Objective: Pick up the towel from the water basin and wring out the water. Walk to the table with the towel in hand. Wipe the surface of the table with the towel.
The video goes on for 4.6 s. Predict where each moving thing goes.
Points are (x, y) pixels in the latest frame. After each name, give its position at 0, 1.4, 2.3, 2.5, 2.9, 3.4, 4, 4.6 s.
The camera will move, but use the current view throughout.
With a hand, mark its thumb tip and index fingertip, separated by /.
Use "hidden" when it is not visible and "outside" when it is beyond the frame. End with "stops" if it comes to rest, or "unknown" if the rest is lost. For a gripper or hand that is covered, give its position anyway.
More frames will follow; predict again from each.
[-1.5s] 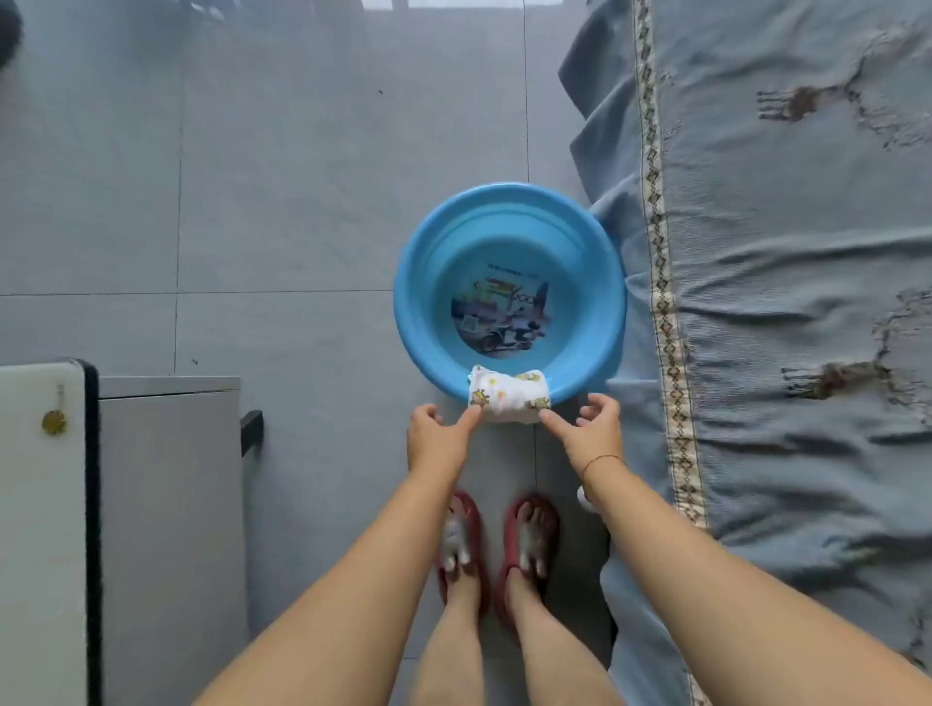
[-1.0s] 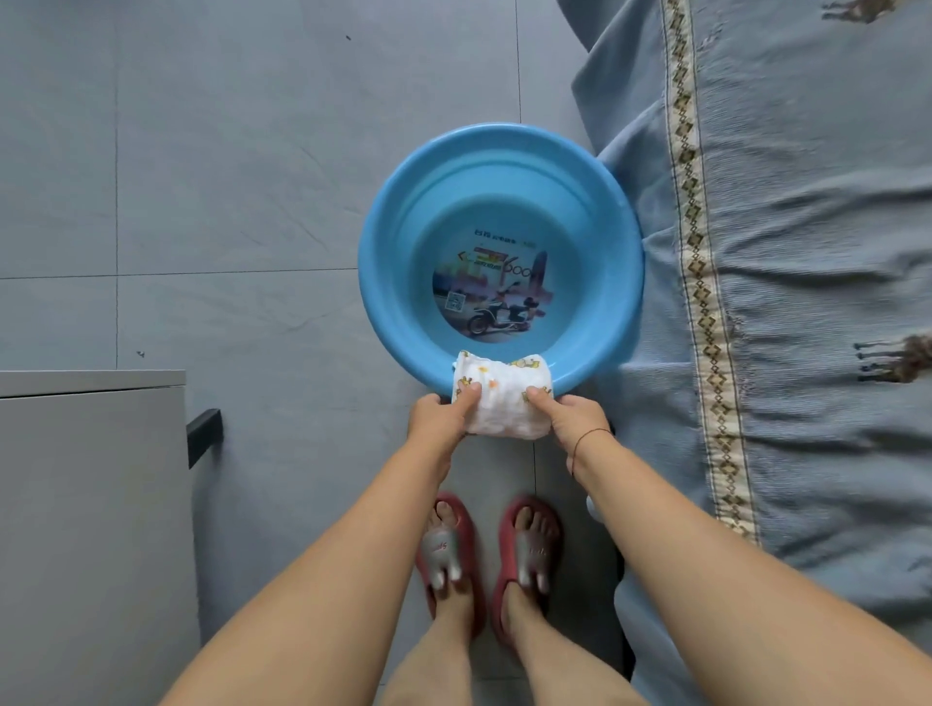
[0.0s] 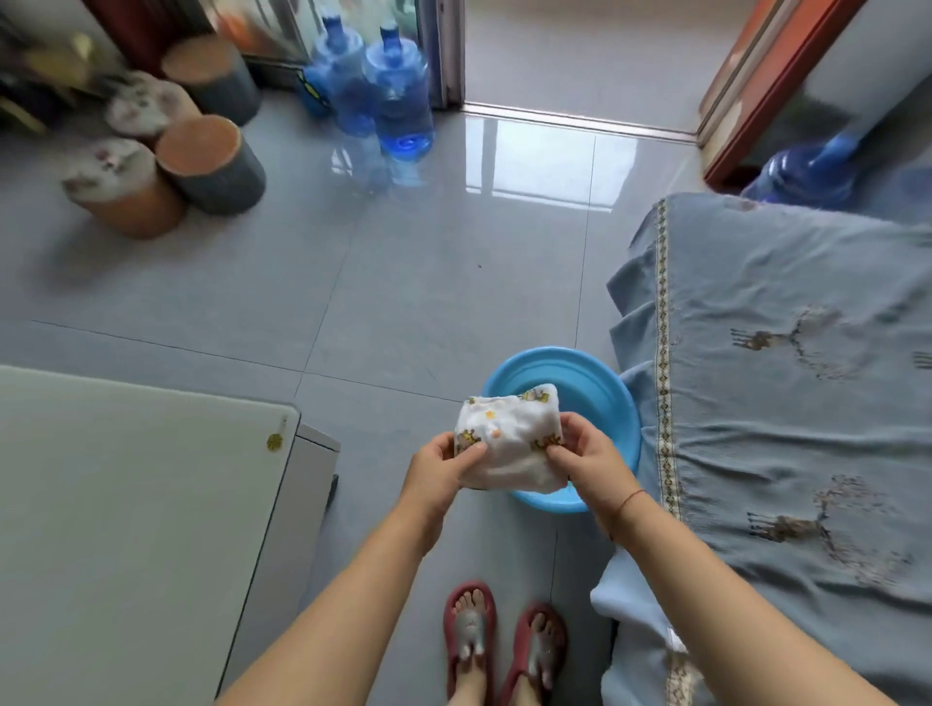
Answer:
small white patterned towel: (510, 440) hidden hidden hidden outside outside outside outside

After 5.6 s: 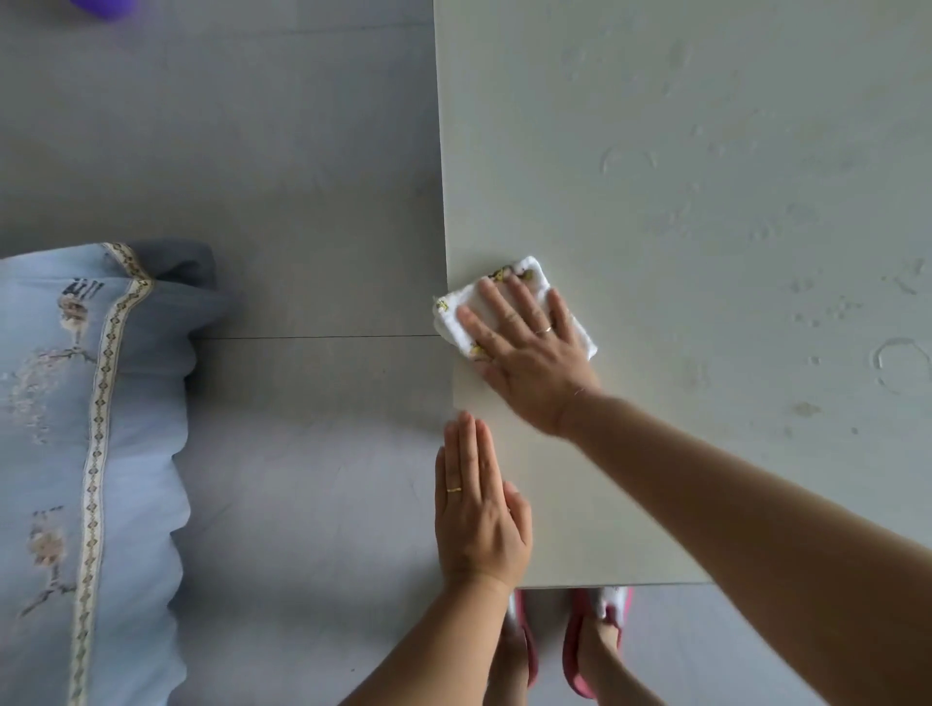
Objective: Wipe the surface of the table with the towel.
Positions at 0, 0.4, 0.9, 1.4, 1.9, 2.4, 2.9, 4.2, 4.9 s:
small white patterned towel: (515, 320) (491, 301) (555, 198) (537, 128) (523, 77) (546, 17) (478, 64) outside (632, 13)
left hand: (502, 482)/(476, 425) (508, 482)/(475, 425) (490, 256)/(457, 203) (529, 227)/(480, 191) (525, 232)/(481, 191) (522, 233)/(480, 189) (525, 186)/(472, 159) (516, 174)/(466, 137) (513, 174)/(465, 137)
right hand: (479, 355)/(463, 305) (454, 341)/(439, 289) (525, 234)/(508, 184) (509, 163)/(490, 117) (494, 110)/(479, 66) (512, 40)/outside (450, 98)/(428, 58) outside (590, 32)/outside

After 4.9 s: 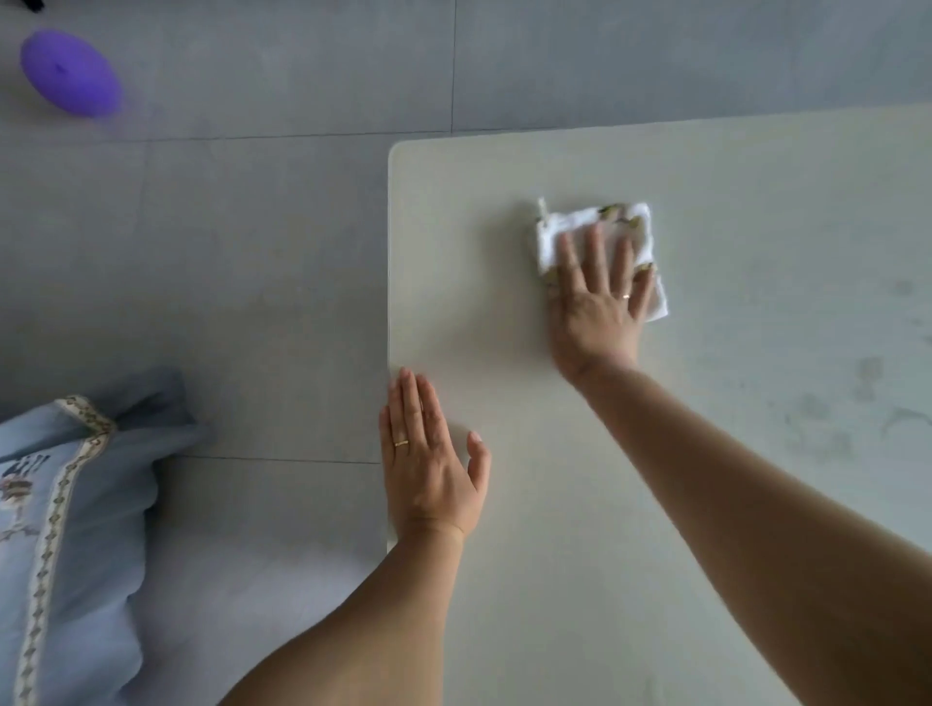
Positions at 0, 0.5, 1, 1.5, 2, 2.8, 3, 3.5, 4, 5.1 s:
small white patterned towel: (600, 263) (549, 297) (551, 339) (609, 373) (659, 445) (627, 587) (675, 590) (697, 658) outside outside
left hand: (467, 432)/(418, 381) (469, 431)/(418, 382) (467, 432)/(418, 381) (467, 431)/(419, 380) (467, 431)/(418, 378) (545, 685)/(515, 607) (544, 683)/(513, 601) (537, 687)/(512, 605) (533, 690)/(514, 608) outside
right hand: (555, 279)/(565, 234) (495, 326)/(498, 267) (512, 374)/(505, 323) (565, 406)/(561, 352) (612, 454)/(624, 402) (590, 622)/(589, 551) (628, 599)/(651, 537) (645, 670)/(674, 598) outside/(643, 687) outside

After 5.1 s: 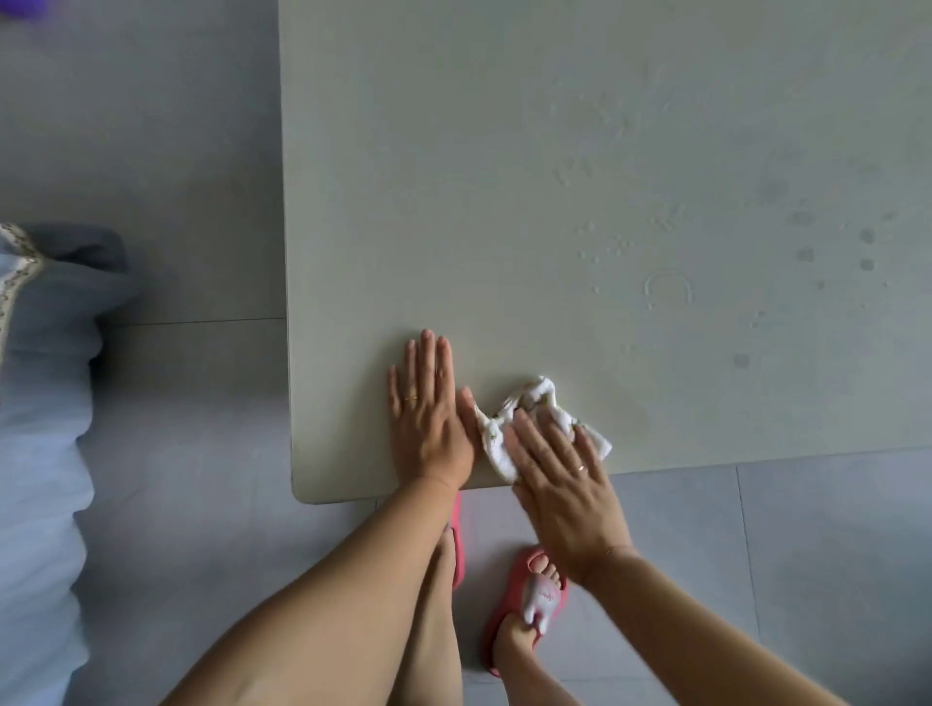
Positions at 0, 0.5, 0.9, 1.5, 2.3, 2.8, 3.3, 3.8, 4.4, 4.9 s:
small white patterned towel: (543, 437) (559, 437) (599, 399) (651, 330) (618, 257) (654, 184) (636, 155) (618, 122) (537, 96) (562, 44)
left hand: (458, 389)/(438, 345) (460, 393)/(436, 344) (458, 395)/(436, 346) (457, 393)/(433, 348) (512, 225)/(488, 184) (513, 225)/(487, 186) (509, 225)/(486, 187) (509, 230)/(485, 190) (507, 168)/(479, 137) (508, 73)/(481, 51)
right hand: (520, 477)/(511, 426) (532, 480)/(532, 429) (554, 422)/(563, 370) (607, 335)/(633, 291) (582, 289)/(574, 245) (615, 205)/(624, 164) (599, 160)/(621, 116) (574, 128)/(595, 84) (503, 121)/(504, 75) (532, 75)/(524, 32)

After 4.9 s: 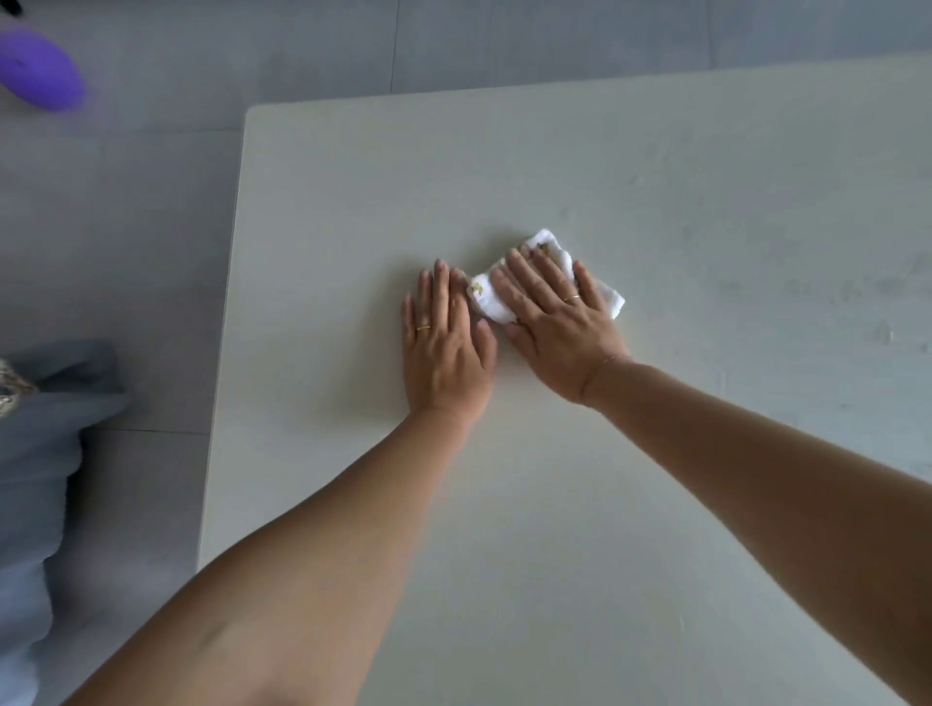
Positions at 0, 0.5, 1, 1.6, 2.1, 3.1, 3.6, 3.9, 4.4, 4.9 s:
small white patterned towel: (545, 284) (548, 244) (556, 199) (607, 134) (596, 98) (693, 135) (710, 166) (656, 231) (674, 309) (684, 349)
left hand: (477, 318)/(451, 277) (487, 324)/(454, 276) (487, 326)/(454, 276) (535, 291)/(496, 241) (542, 298)/(499, 247) (539, 301)/(497, 253) (541, 297)/(494, 249) (611, 326)/(568, 282) (611, 359)/(578, 321) (610, 360)/(582, 324)
right hand: (507, 317)/(501, 264) (516, 273)/(510, 223) (523, 228)/(519, 179) (574, 151)/(581, 103) (562, 110)/(570, 67) (658, 160)/(669, 107) (674, 191)/(687, 135) (618, 256)/(629, 197) (640, 341)/(638, 288) (644, 377)/(648, 326)

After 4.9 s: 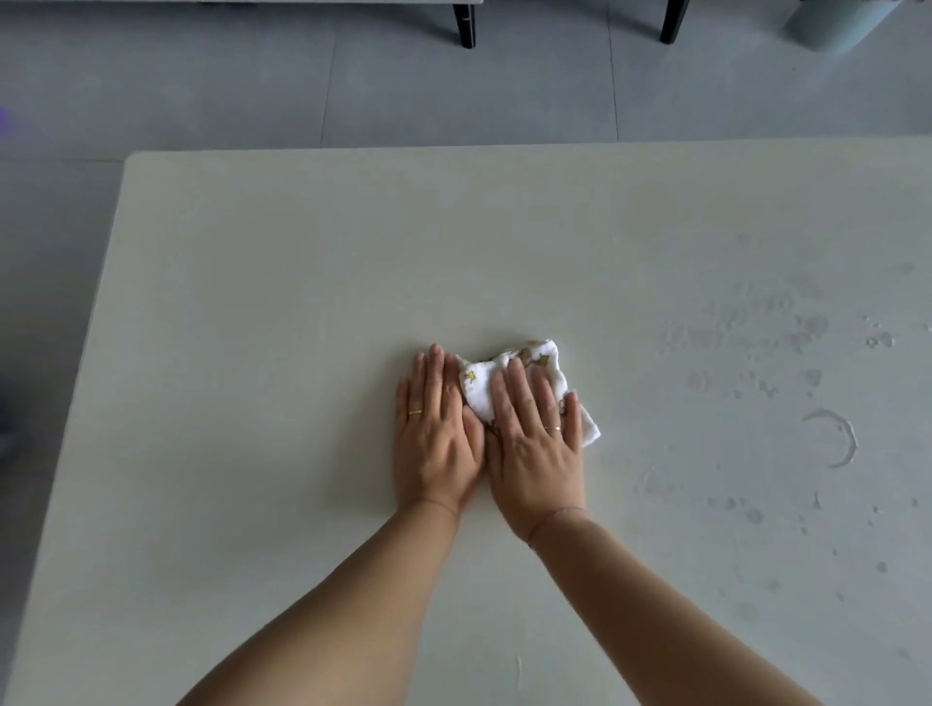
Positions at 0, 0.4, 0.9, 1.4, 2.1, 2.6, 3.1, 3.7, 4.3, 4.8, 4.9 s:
small white patterned towel: (526, 396) (578, 390) (599, 436) (618, 482) (528, 624) (536, 696) outside outside outside outside outside
left hand: (462, 406)/(446, 370) (466, 477)/(454, 421) (456, 521)/(449, 455) (454, 523)/(449, 456) (439, 639)/(421, 574) (439, 646)/(423, 572) (441, 649)/(424, 572) (440, 677)/(415, 606) outside/(511, 648) stops
right hand: (486, 423)/(500, 372) (547, 403)/(550, 345) (574, 460)/(571, 400) (586, 504)/(592, 442) (483, 656)/(493, 586) outside/(500, 660) outside outside outside outside outside

